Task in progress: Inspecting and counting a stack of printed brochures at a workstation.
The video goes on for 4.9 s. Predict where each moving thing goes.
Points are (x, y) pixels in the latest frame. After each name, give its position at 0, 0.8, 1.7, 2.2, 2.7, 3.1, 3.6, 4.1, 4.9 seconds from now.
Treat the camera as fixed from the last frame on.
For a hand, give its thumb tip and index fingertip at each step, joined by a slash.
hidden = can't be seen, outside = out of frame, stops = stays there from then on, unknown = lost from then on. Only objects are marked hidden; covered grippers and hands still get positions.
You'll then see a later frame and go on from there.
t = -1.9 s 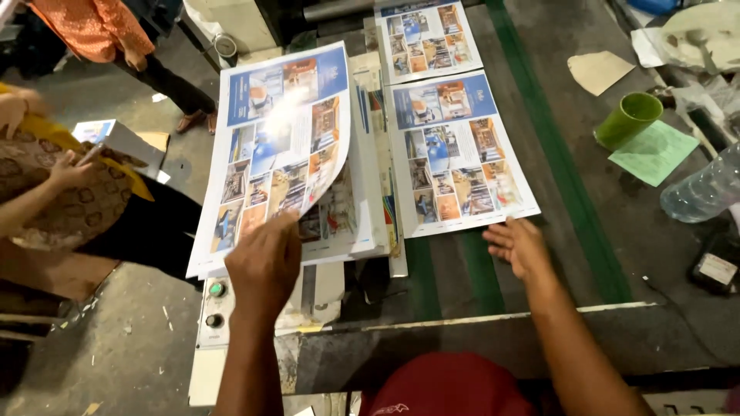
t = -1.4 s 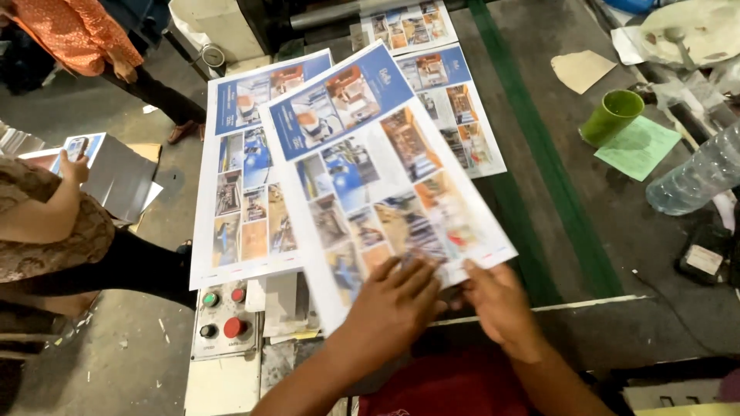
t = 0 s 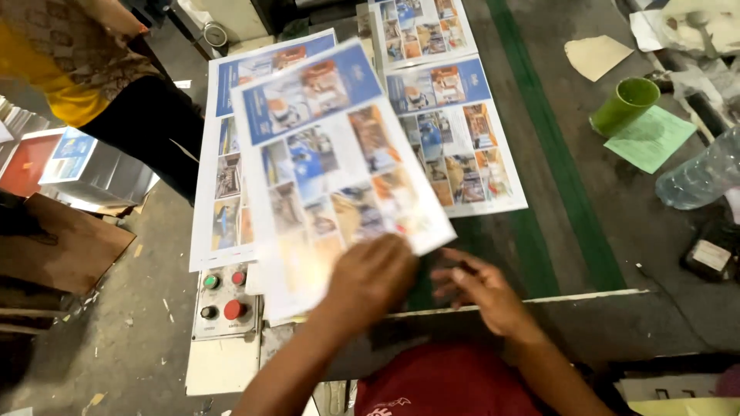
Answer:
printed brochure sheet: (335, 173) (495, 229) (441, 70) (441, 70) (441, 70) (441, 70) (441, 70) (441, 70) hidden
printed brochure sheet: (229, 156) (279, 141) (323, 178) (433, 202) (487, 227) (470, 197) (431, 64) stops
printed brochure sheet: hidden hidden (223, 157) (223, 157) (278, 132) (274, 140) (343, 190) (463, 208) (470, 203)
printed brochure sheet: hidden hidden hidden hidden hidden hidden (227, 152) (227, 152) (275, 141)
left hand: (408, 274)/(407, 255) (322, 240)/(320, 211) (400, 269)/(400, 253) (341, 227)/(339, 213) (309, 221)/(314, 204) (308, 204)/(306, 206) (431, 292)/(428, 273) (341, 252)/(326, 201) (307, 212)/(309, 202)
right hand: (461, 273)/(451, 256) (567, 314)/(561, 307) (479, 277)/(471, 259) (540, 279)/(529, 274) (562, 310)/(556, 304) (534, 263)/(526, 261) (461, 287)/(447, 275) (553, 289)/(544, 285) (535, 273)/(527, 267)

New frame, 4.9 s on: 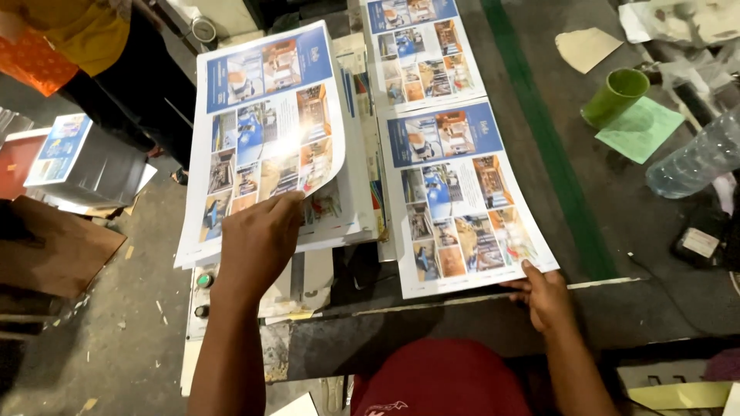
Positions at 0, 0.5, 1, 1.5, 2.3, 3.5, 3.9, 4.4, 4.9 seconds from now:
printed brochure sheet: (462, 196) (429, 70) (429, 70) (429, 70) (429, 70) hidden hidden hidden hidden
printed brochure sheet: (266, 136) (352, 194) (454, 210) (478, 221) (432, 54) stops
printed brochure sheet: hidden (221, 152) (221, 152) (260, 138) (345, 192) (468, 220) (459, 184) stops
printed brochure sheet: hidden hidden hidden hidden (223, 156) (271, 145) (289, 166) (364, 188) (473, 212)
left hand: (300, 209)/(301, 199) (444, 294)/(433, 280) (329, 251)/(316, 197) (298, 212)/(298, 207) (430, 282)/(419, 273) (307, 217)/(307, 214) (338, 239)/(336, 233) (434, 304)/(429, 275) (330, 240)/(319, 201)
right hand: (527, 265)/(519, 259) (463, 281)/(448, 272) (551, 286)/(542, 282) (548, 307)/(541, 300) (470, 278)/(461, 260) (537, 305)/(529, 299) (516, 265)/(512, 254) (460, 273)/(445, 267) (554, 293)/(546, 290)

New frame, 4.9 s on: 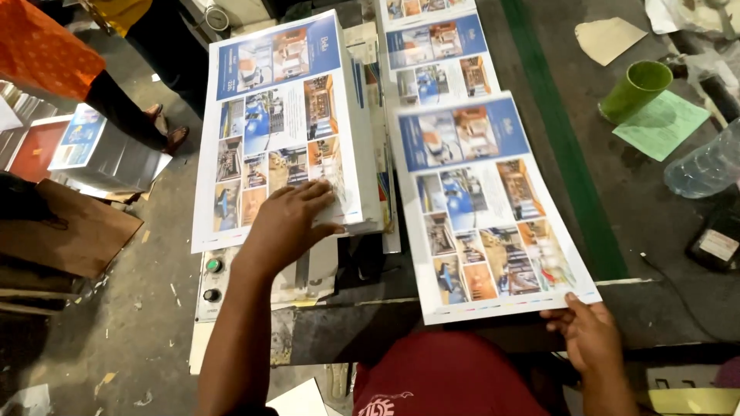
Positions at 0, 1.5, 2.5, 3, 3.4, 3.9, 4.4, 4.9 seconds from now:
printed brochure sheet: (486, 208) (442, 38) (442, 38) (442, 38) (442, 38) hidden hidden hidden
printed brochure sheet: (280, 127) (417, 201) (477, 206) (425, 26) stops
printed brochure sheet: hidden (266, 135) (297, 149) (304, 156) (319, 157) (312, 155) hidden (464, 174)
left hand: (340, 231)/(331, 191) (368, 248)/(372, 237) (335, 238)/(332, 229) (333, 240)/(330, 234) (336, 249)/(335, 243) (337, 251)/(335, 241) (455, 307)/(454, 274) (334, 247)/(322, 210)
right hand: (568, 295)/(560, 292) (521, 274)/(509, 269) (549, 290)/(543, 282) (573, 295)/(534, 262) (628, 359)/(532, 267) (452, 329)/(442, 316) (528, 273)/(522, 252) (536, 247)/(533, 239)

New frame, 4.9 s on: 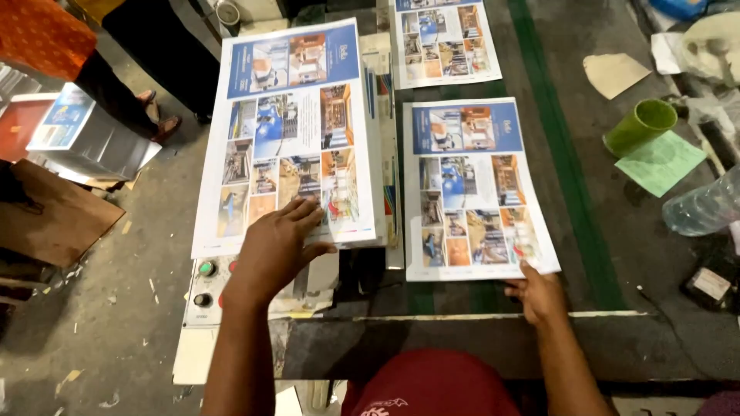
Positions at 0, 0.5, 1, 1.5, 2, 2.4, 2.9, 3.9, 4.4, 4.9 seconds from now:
printed brochure sheet: (474, 188) (481, 86) (481, 86) (481, 86) (481, 86) (481, 86) (481, 86) hidden hidden hidden
printed brochure sheet: (289, 136) (282, 125) (341, 107) (489, 183) (466, 154) (467, 25) stops
printed brochure sheet: hidden hidden (235, 139) (313, 131) (301, 134) (349, 143) (478, 196) (452, 54) stops
printed brochure sheet: hidden hidden hidden hidden hidden (231, 140) (231, 140) (281, 129) (373, 134) (480, 206)
printed brochure sheet: hidden hidden hidden hidden hidden hidden hidden hidden (244, 143) (283, 143)
left hand: (328, 250)/(319, 212) (295, 210)/(290, 206) (384, 238)/(378, 217) (351, 243)/(323, 203) (315, 222)/(314, 216) (380, 246)/(378, 231) (351, 236)/(338, 214) (295, 209)/(286, 211) (417, 258)/(408, 241) (350, 272)/(330, 217)
right hand: (524, 263)/(521, 255) (499, 212)/(500, 204) (435, 241)/(422, 225) (533, 272)/(528, 264) (504, 217)/(498, 210) (448, 252)/(439, 239) (531, 285)/(528, 275) (499, 269)/(498, 254) (450, 272)/(439, 251) (546, 301)/(539, 292)

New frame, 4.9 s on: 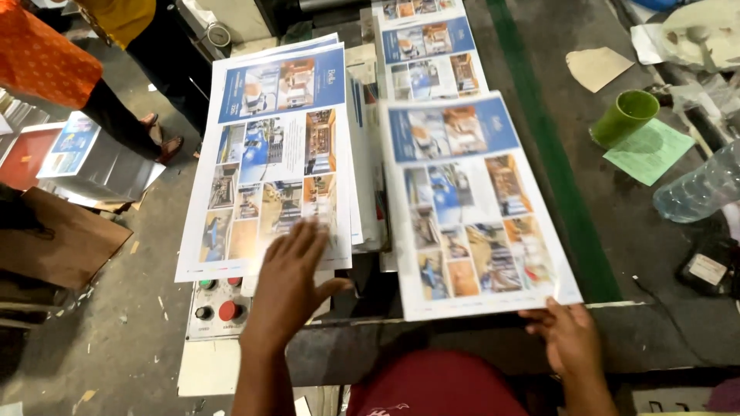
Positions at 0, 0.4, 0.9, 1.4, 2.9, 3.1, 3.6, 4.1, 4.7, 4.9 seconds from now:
printed brochure sheet: (472, 208) (461, 206) (423, 26) (423, 26) (423, 26) (423, 26) hidden hidden hidden hidden
printed brochure sheet: (272, 159) (268, 163) (294, 188) (414, 207) (462, 137) stops
printed brochure sheet: hidden hidden (201, 161) (201, 161) (358, 186) (388, 182) (494, 239) (466, 208) (404, 66) (404, 66)
printed brochure sheet: hidden hidden hidden hidden (241, 152) (241, 152) (241, 152) (283, 159) (350, 212) (375, 217)
left hand: (348, 280)/(324, 228) (312, 244)/(311, 237) (371, 263)/(367, 253) (346, 257)/(347, 243) (440, 289)/(433, 275) (416, 300)/(416, 278) (313, 242)/(304, 214) (308, 225)/(306, 224) (433, 312)/(430, 290) (425, 329)/(418, 301)
right hand: (549, 299)/(542, 290) (528, 291)/(522, 284) (483, 275)/(476, 257) (523, 283)/(512, 278) (456, 282)/(438, 282) (483, 267)/(473, 256) (565, 325)/(558, 316) (523, 283)/(517, 272) (441, 295)/(429, 275) (478, 282)/(469, 271)

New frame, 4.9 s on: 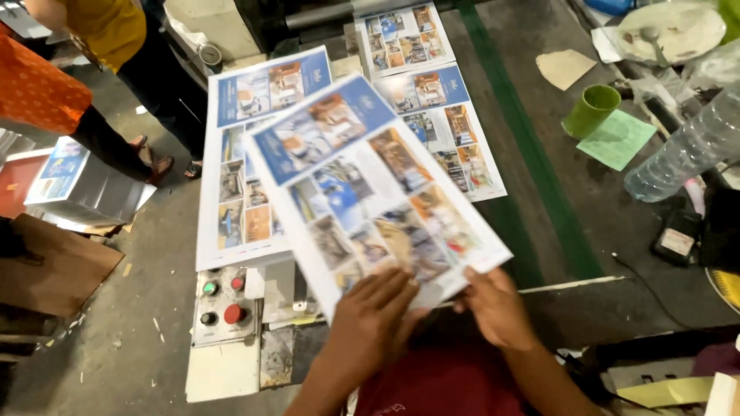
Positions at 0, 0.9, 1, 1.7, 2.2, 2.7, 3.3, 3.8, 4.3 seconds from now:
printed brochure sheet: (370, 202) (457, 228) (452, 208) (390, 31) stops
printed brochure sheet: (237, 162) (269, 149) (268, 151) (350, 194) (464, 233) (454, 223) (433, 174) stops
printed brochure sheet: hidden hidden hidden (245, 154) (245, 154) (248, 141) (248, 157) (334, 203) (391, 219)
left hand: (422, 310)/(414, 284) (316, 240)/(307, 228) (308, 239)/(299, 225) (427, 303)/(418, 277) (339, 249)/(314, 219) (316, 230)/(312, 224) (316, 238)/(315, 228) (416, 298)/(416, 277) (385, 275)/(388, 258)
right hand: (469, 271)/(460, 262) (526, 300)/(524, 291) (511, 275)/(509, 267) (426, 279)/(415, 269) (556, 320)/(552, 307) (530, 314)/(526, 306) (497, 280)/(495, 267) (431, 282)/(419, 267) (500, 289)/(495, 276)

